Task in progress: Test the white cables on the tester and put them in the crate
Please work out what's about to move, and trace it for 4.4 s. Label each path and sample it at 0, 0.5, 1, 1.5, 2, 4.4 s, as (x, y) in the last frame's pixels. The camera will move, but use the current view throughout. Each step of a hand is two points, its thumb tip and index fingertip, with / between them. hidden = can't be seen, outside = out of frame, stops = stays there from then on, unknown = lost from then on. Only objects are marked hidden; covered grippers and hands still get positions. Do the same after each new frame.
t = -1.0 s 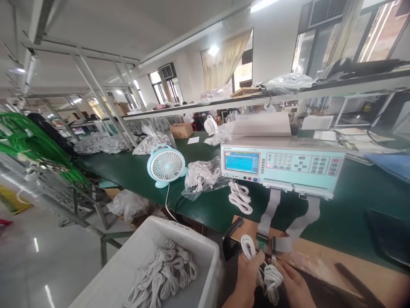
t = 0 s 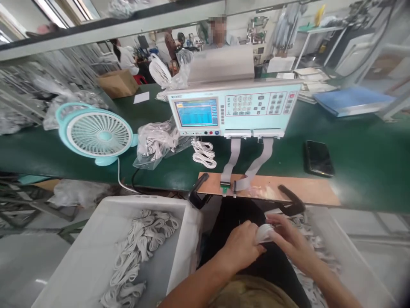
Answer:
coiled white cable: (263, 234) (242, 235) (237, 227) (233, 217) stops
left hand: (264, 252)/(259, 238) (248, 243)/(242, 229) (234, 213)/(228, 220) (228, 206)/(223, 209) (226, 204)/(226, 204) (153, 236)/(153, 230)
right hand: (274, 231)/(271, 220) (250, 233)/(246, 231) (238, 208)/(239, 214) (234, 202)/(234, 207) (233, 199)/(234, 205) (231, 201)/(233, 202)

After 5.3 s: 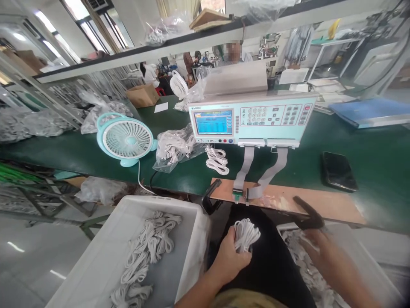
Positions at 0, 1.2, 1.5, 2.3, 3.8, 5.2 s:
coiled white cable: (250, 234) (249, 250) (246, 250) (248, 224) (245, 222) (244, 218)
coiled white cable: (241, 232) (231, 230) (231, 227) (229, 213) (225, 208) (223, 205)
left hand: (248, 255)/(248, 233) (244, 226)/(239, 227) (245, 226)/(241, 227) (240, 212)/(240, 218) (238, 204)/(238, 203) (236, 202)/(234, 205)

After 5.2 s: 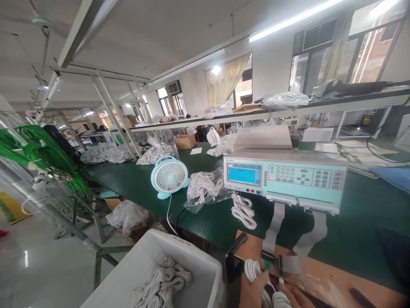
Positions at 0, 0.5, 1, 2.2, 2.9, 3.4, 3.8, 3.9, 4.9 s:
coiled white cable: (252, 270) (266, 304) outside outside outside (275, 306) (275, 305) (276, 306) hidden

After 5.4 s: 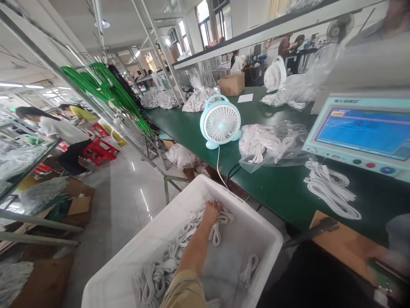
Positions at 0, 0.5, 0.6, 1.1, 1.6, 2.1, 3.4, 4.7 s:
coiled white cable: hidden hidden (260, 288) outside outside outside outside outside
coiled white cable: hidden hidden (240, 273) outside outside outside outside outside

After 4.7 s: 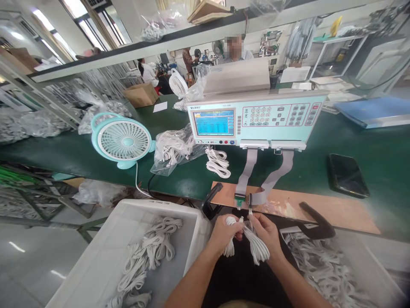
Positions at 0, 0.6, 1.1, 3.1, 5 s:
coiled white cable: (258, 246) (249, 239) (250, 241) hidden hidden
coiled white cable: (229, 236) (230, 231) (231, 232) (250, 256) (263, 257)
left hand: (244, 224)/(240, 225) (241, 215)/(237, 219) (241, 215)/(237, 219) (249, 232)/(247, 231) (258, 229)/(254, 234)
right hand: (250, 215)/(250, 222) (249, 213)/(248, 219) (249, 213)/(249, 221) (316, 258)/(318, 254) (266, 238)/(264, 245)

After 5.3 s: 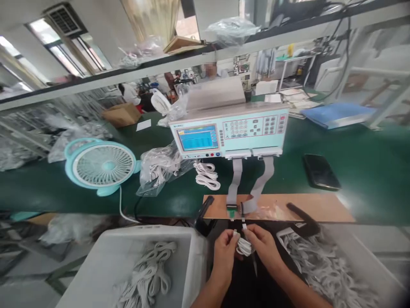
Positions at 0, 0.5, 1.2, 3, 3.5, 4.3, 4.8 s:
coiled white cable: (243, 246) (245, 242) (241, 241) (238, 237) (239, 238) (246, 236) (289, 268)
bunch of coiled white cables: hidden hidden hidden hidden hidden (239, 269) (249, 292)
left hand: (241, 232)/(240, 237) (240, 229)/(241, 234) (233, 226)/(234, 235) unknown
right hand: (247, 229)/(246, 236) (245, 227)/(244, 232) (241, 225)/(243, 231) (237, 226)/(239, 226) (244, 223)/(242, 230) (245, 225)/(245, 233) (282, 250)/(289, 263)

